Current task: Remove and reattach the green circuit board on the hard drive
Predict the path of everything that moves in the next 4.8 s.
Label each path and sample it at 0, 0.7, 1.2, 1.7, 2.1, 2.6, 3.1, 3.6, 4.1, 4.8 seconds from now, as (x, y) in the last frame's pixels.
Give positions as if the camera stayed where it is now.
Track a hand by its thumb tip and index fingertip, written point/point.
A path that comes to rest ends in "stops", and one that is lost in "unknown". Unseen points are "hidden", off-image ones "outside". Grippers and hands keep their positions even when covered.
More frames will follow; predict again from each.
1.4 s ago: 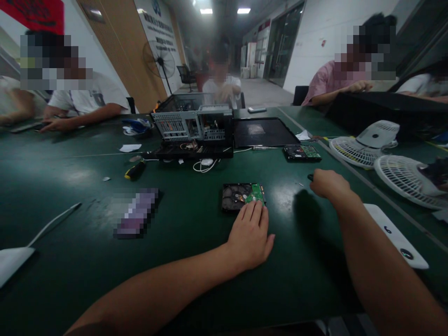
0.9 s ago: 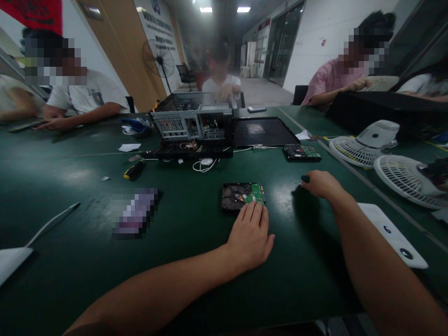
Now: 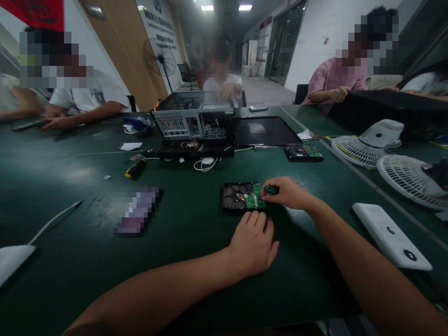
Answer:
dark green-handled screwdriver: (272, 190) (271, 188) (270, 191) (270, 190) (269, 191) (278, 182) (272, 190) (270, 191) (286, 176) (283, 176)
left hand: (281, 241)/(273, 218) (281, 241)/(273, 219) (280, 241)/(273, 220) (280, 241)/(273, 220) (281, 241)/(273, 219) (280, 240)/(272, 218) (263, 211)/(257, 195) (261, 208)/(254, 197) (261, 206)/(247, 186) (253, 206)/(257, 194)
right hand: (264, 197)/(262, 196) (262, 193)/(261, 193) (260, 197)/(258, 197) (261, 195)/(260, 195) (261, 196)/(261, 196) (266, 187)/(267, 189) (263, 197)/(263, 196) (263, 197)/(264, 197) (286, 160)/(279, 169) (291, 160)/(284, 170)

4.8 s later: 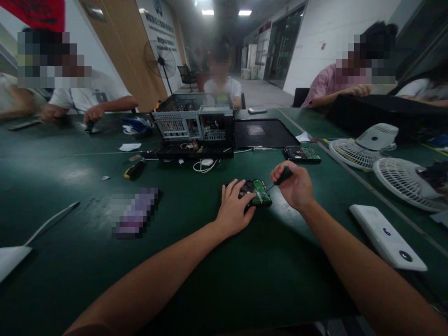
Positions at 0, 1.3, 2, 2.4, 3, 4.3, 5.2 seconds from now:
right hand: (290, 162)/(283, 172) (287, 162)/(272, 167) (287, 164)/(279, 175) (288, 163)/(280, 175) (284, 164)/(276, 168) (282, 168)/(272, 172) (279, 170)/(267, 176)

